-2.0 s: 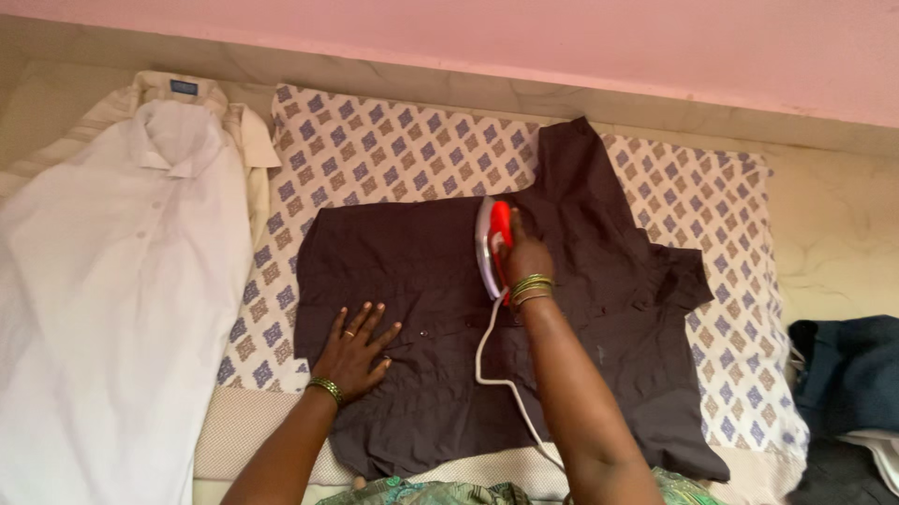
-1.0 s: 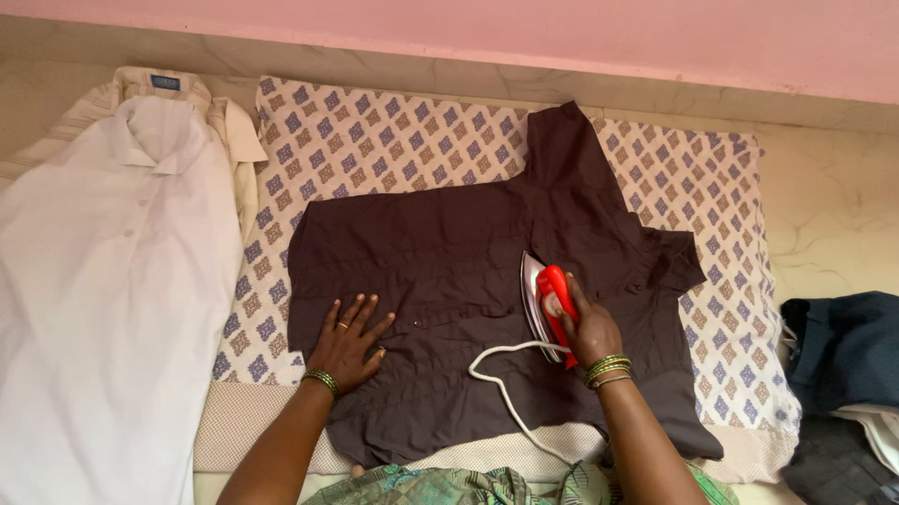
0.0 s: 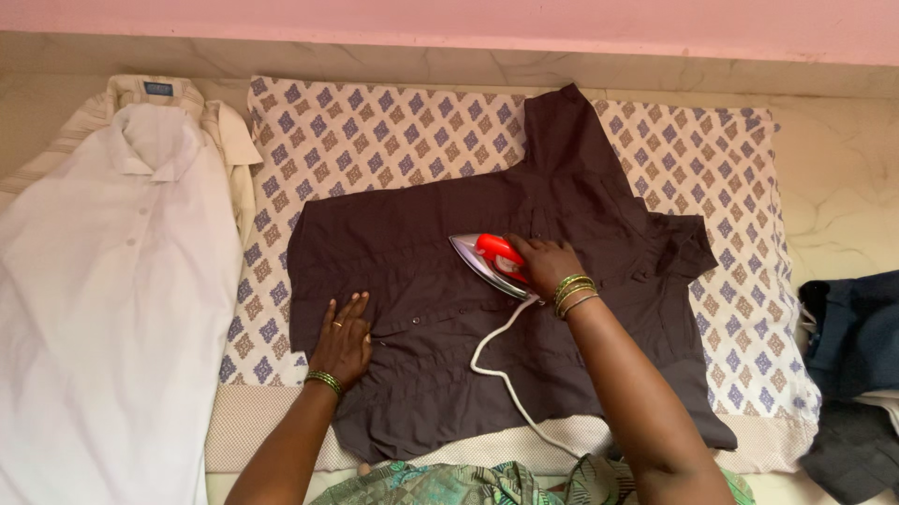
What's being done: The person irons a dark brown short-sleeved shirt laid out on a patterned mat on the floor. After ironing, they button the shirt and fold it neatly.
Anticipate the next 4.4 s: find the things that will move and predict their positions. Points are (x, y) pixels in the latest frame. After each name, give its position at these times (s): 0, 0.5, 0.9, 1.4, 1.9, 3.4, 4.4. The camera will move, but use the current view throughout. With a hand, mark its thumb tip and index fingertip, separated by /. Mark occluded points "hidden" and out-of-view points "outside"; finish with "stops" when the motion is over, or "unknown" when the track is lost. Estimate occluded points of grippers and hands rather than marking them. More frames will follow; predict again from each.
red clothes iron: (494, 264) (530, 272) (619, 288) (620, 259) (630, 258) (671, 286) (654, 275)
left hand: (366, 334)/(366, 329) (368, 337)/(372, 305) (366, 339)/(369, 307) (365, 339)/(369, 310) (365, 339)/(369, 309) (497, 318)/(503, 286) (534, 180)/(529, 162)
right hand: (520, 264)/(509, 234) (554, 282)/(552, 250) (636, 297)/(649, 267) (631, 263)/(652, 239) (639, 256)/(662, 234) (670, 306)/(693, 282) (656, 292)/(678, 262)

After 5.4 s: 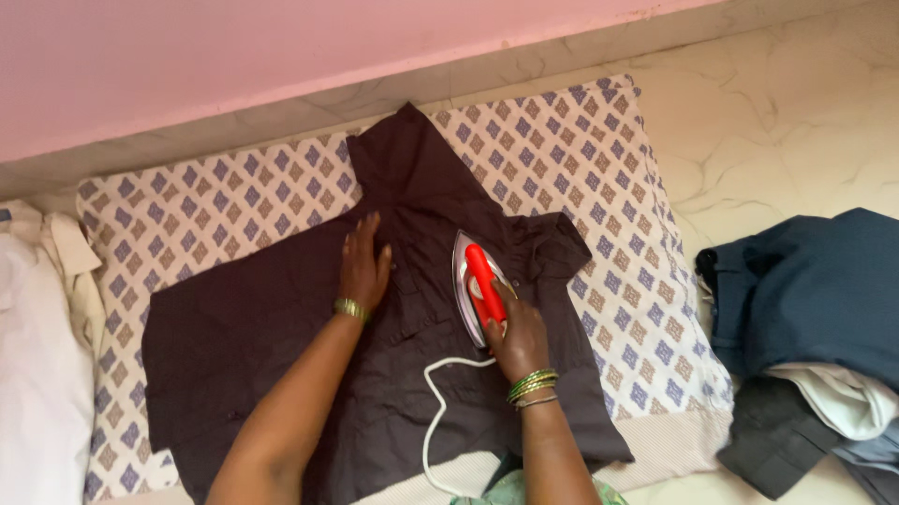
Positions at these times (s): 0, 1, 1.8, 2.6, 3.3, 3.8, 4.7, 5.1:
red clothes iron: (478, 288) (432, 296) (446, 315) (302, 409) (222, 450) (258, 484) outside (311, 456)
left hand: (387, 247)/(374, 216) (289, 397)/(263, 363) (202, 454)/(196, 417) (200, 459)/(182, 471) outside outside outside (220, 502)/outside
right hand: (492, 322)/(498, 283) (460, 315)/(464, 285) (473, 334)/(477, 300) (352, 413)/(327, 382) (268, 443)/(242, 416) (306, 475)/(273, 450) outside/(266, 488) (364, 457)/(329, 427)

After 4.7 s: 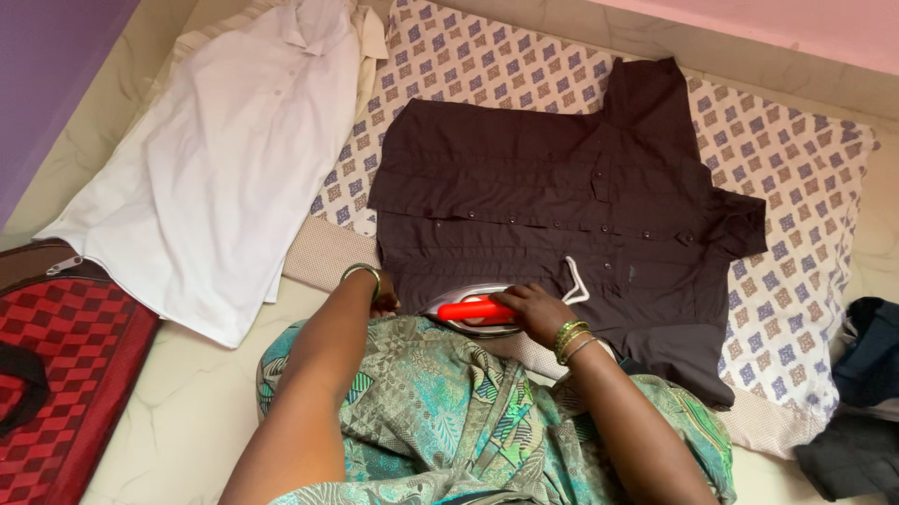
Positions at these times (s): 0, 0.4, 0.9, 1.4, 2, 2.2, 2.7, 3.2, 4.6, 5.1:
red clothes iron: (476, 311) (529, 295) (482, 289) (448, 287) (474, 272) (494, 251) (487, 241) (476, 191) (442, 133) (454, 151)
left hand: (400, 311)/(386, 319) (400, 305)/(384, 315) (394, 267)/(381, 281) (394, 258)/(380, 274) (388, 242)/(375, 229) (428, 251)/(425, 209) (441, 278)/(440, 223) (438, 280)/(441, 221) (442, 295)/(436, 220) (443, 295)/(438, 220)
right hand: (512, 320)/(492, 296) (573, 314)/(557, 280) (519, 304)/(512, 276) (488, 300)/(476, 271) (509, 294)/(510, 266) (518, 277)/(528, 249) (501, 270)/(504, 238) (488, 213)/(486, 181) (452, 150)/(446, 117) (465, 168)/(460, 136)

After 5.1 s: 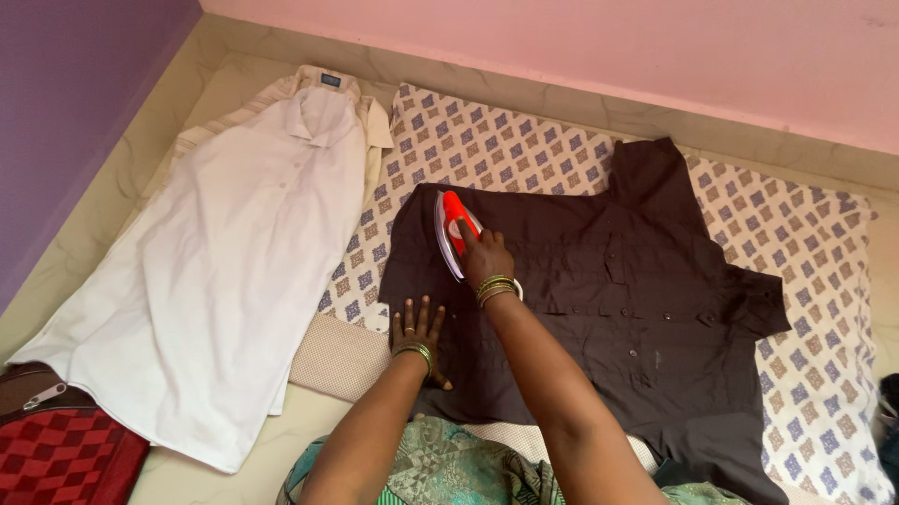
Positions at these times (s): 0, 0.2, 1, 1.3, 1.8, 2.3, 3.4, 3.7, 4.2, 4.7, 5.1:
red clothes iron: (455, 234) (469, 238) (545, 239) (548, 227) (561, 270) (591, 252) (600, 274) (609, 312) (623, 367) (622, 377) (618, 379)
left hand: (449, 389)/(439, 305) (448, 391)/(440, 306) (451, 393)/(441, 306) (451, 394)/(441, 307) (452, 394)/(443, 308) (453, 394)/(443, 308) (456, 402)/(449, 314) (459, 410)/(453, 322) (457, 416)/(454, 351) (495, 434)/(482, 376) (488, 443)/(480, 382)
right hand: (466, 251)/(461, 219) (479, 256)/(474, 224) (553, 256)/(555, 227) (553, 242)/(557, 211) (567, 288)/(571, 257) (593, 267)/(603, 236) (606, 291)/(614, 256) (617, 331)/(624, 294) (634, 391)/(635, 351) (635, 402)/(641, 365) (646, 399)/(641, 365)

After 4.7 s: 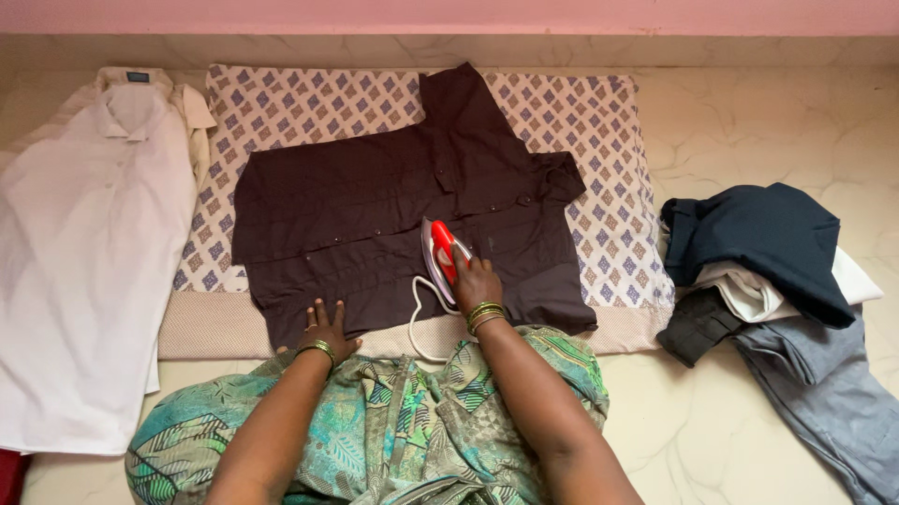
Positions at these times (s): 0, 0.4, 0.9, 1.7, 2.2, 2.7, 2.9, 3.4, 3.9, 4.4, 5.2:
red clothes iron: (444, 260) (443, 263) (449, 277) (492, 270) (529, 269) (456, 279) (433, 286) (373, 309) (310, 318) (304, 315) (267, 292)
left hand: (361, 343)/(340, 300) (358, 352)/(340, 306) (360, 352)/(339, 309) (360, 355)/(340, 308) (360, 352)/(340, 309) (357, 351)/(335, 307) (352, 349)/(334, 306) (261, 336)/(244, 328) (274, 324)/(263, 342) (267, 315)/(263, 332) (272, 315)/(276, 322)
right hand: (459, 276)/(455, 245) (468, 271)/(458, 246) (467, 288)/(468, 257) (524, 261)/(517, 243) (551, 260)/(557, 248) (485, 273)/(475, 257) (462, 281)/(449, 261) (405, 305)/(400, 283) (342, 316)/(340, 297) (331, 316)/(332, 296) (292, 293)/(293, 273)

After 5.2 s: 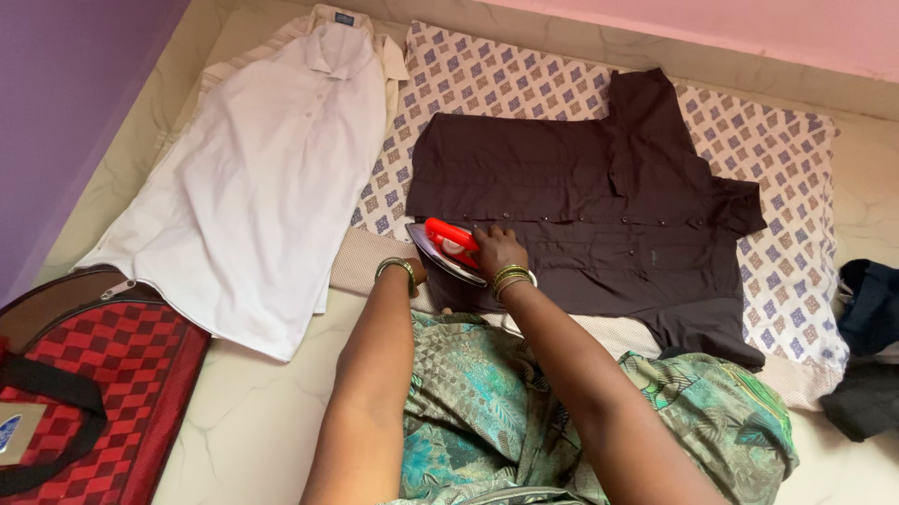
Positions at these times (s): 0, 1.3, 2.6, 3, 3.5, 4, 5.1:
red clothes iron: (448, 248) (543, 302) (617, 286) (609, 283) (544, 270) (494, 256) (551, 312)
left hand: (420, 271)/(419, 279) (438, 280)/(434, 283) (441, 273)/(437, 276) (440, 286)/(436, 289) (440, 281)/(435, 285) (439, 281)/(434, 286) (439, 288)/(432, 293)
right hand: (472, 255)/(476, 236) (583, 297)/(571, 282) (645, 298)/(655, 283) (635, 296)/(646, 278) (569, 279)/(578, 263) (517, 262)/(525, 249) (591, 312)/(585, 293)

